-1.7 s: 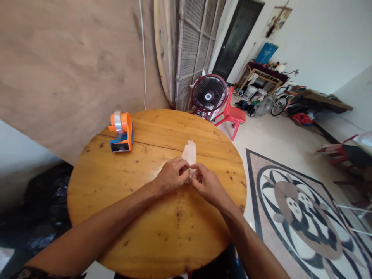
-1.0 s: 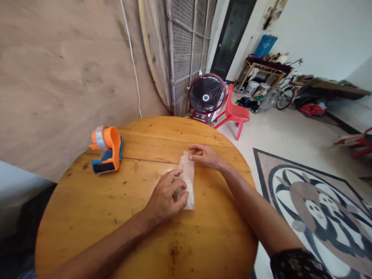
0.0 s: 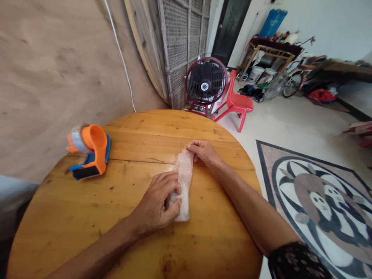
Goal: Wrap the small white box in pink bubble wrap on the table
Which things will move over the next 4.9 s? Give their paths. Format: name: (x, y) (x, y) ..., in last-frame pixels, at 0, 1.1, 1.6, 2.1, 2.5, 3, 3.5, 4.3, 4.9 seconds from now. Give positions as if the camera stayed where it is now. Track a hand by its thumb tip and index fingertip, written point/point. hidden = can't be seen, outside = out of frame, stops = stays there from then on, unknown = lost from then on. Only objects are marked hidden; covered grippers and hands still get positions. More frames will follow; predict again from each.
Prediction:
pink bubble wrap sheet: (184, 182) (184, 183) (184, 184) (183, 183) (183, 183) (183, 184) (184, 185) (184, 187) (182, 196)
right hand: (187, 147)/(189, 151) (188, 143)/(187, 146) (188, 153)/(186, 153) (194, 156)/(192, 157) (189, 159)/(181, 159) (187, 156)/(185, 158) (185, 160)/(184, 155) (185, 162)/(185, 165) (178, 177)/(172, 170)

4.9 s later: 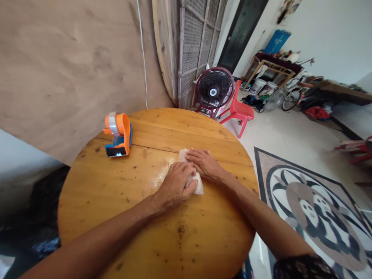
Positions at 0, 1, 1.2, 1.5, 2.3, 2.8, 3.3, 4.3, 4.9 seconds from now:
pink bubble wrap sheet: (195, 178) (194, 169) (194, 169) (194, 174) (193, 169) (193, 169) (193, 167) (188, 163) (189, 164)
small white box: hidden (194, 181) (193, 181) (192, 181) (192, 181) (192, 180) (192, 180) (188, 181) (191, 172)
left hand: (195, 182)/(195, 177) (196, 183)/(194, 176) (195, 182)/(194, 176) (195, 183)/(194, 176) (194, 183)/(193, 177) (194, 182)/(193, 176) (194, 182)/(193, 176) (182, 175)/(192, 172) (185, 164)/(192, 165)
right hand: (191, 164)/(185, 159) (199, 154)/(194, 150) (195, 152)/(190, 150) (186, 153)/(185, 152) (190, 141)/(190, 144) (188, 141)/(189, 144) (195, 136)/(195, 138) (193, 190)/(188, 176) (196, 180)/(191, 173)

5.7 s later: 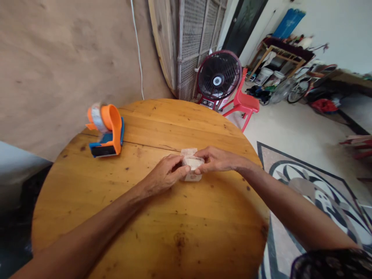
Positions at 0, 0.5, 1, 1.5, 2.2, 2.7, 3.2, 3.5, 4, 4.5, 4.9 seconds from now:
left hand: (190, 167)/(190, 170) (190, 168)/(190, 166) (188, 159)/(185, 160) (191, 168)/(189, 159) (187, 169)/(190, 158) (186, 170)/(191, 157) (188, 169)/(192, 157) (188, 169)/(193, 157) (190, 170)/(192, 156) (193, 168)/(192, 155) (193, 167)/(192, 156)
right hand: (196, 175)/(194, 172) (196, 171)/(188, 167) (191, 158)/(187, 158) (190, 163)/(193, 158) (188, 156)/(185, 148) (190, 147)/(189, 148) (191, 149)/(191, 151) (191, 151)/(191, 154) (193, 154)/(190, 158) (194, 158)/(190, 161) (198, 152)/(191, 153)

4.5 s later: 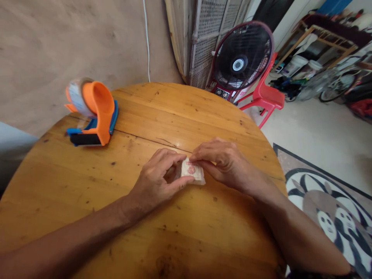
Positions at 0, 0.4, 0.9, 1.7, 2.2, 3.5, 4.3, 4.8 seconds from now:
pink bubble wrap sheet: (192, 171) (192, 169) (192, 169) (192, 169) (191, 170) (187, 186) (187, 181) (187, 183)
small white box: (192, 170) (192, 169) (191, 169) (191, 167) (191, 169) (188, 185) (188, 180) (187, 182)
left hand: (192, 176)/(192, 159) (192, 175)/(192, 159) (191, 174)/(190, 156) (191, 173)/(190, 157) (191, 177)/(190, 161) (176, 199)/(178, 170) (173, 190)/(175, 165) (174, 195)/(171, 166)
right hand: (196, 163)/(190, 166) (201, 157)/(191, 156) (203, 156)/(196, 152) (211, 158)/(200, 152) (197, 189)/(195, 156) (195, 200)/(194, 175) (195, 200)/(193, 177) (193, 201)/(199, 171)

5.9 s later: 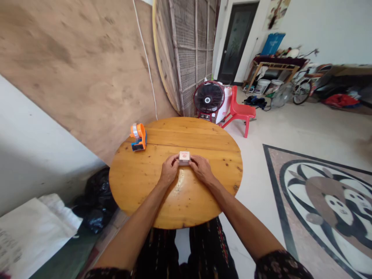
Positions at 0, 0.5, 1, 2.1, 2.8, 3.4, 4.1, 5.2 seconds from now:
small white box: (184, 157) (184, 158) (185, 158) (184, 157) (185, 157) (184, 157) (185, 159) (178, 170)
left hand: (178, 161)/(181, 156) (174, 160)/(172, 151) (179, 162)/(182, 152) (183, 168)/(179, 151) (181, 159)/(178, 150) (183, 160)/(180, 151) (186, 167)/(179, 149) (176, 155)/(177, 149)
right hand: (190, 163)/(187, 158) (193, 165)/(195, 151) (191, 163)/(187, 157) (188, 164)/(188, 150) (192, 155)/(189, 149) (184, 151)/(183, 153) (188, 144)/(188, 147) (186, 136)/(186, 137)

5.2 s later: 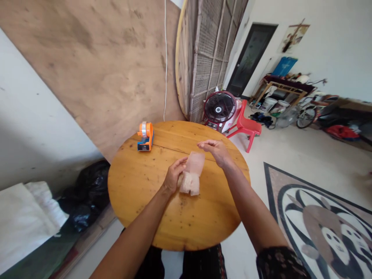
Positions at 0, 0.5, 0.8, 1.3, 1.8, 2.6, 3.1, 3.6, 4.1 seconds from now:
pink bubble wrap sheet: (192, 172) (193, 167) (193, 166) (194, 167) (194, 168) (198, 168) (198, 168) (197, 169) (198, 163)
small white box: (188, 183) (192, 180) (192, 180) (192, 180) (192, 180) (192, 176) (193, 175) stops
left hand: (186, 164)/(187, 157) (188, 166)/(190, 162) (189, 166)/(185, 154) (190, 168)/(190, 161) (190, 168)/(189, 161) (195, 172)/(189, 160) (193, 174)/(188, 160) (195, 175)/(191, 160) (192, 172)/(187, 159)
right hand: (201, 146)/(200, 146) (199, 140)/(199, 142) (198, 141)/(198, 143) (201, 143)/(201, 144) (204, 139)/(202, 140) (207, 164)/(206, 162) (209, 150)/(209, 152) (193, 157)/(196, 150) (207, 152)/(209, 155)

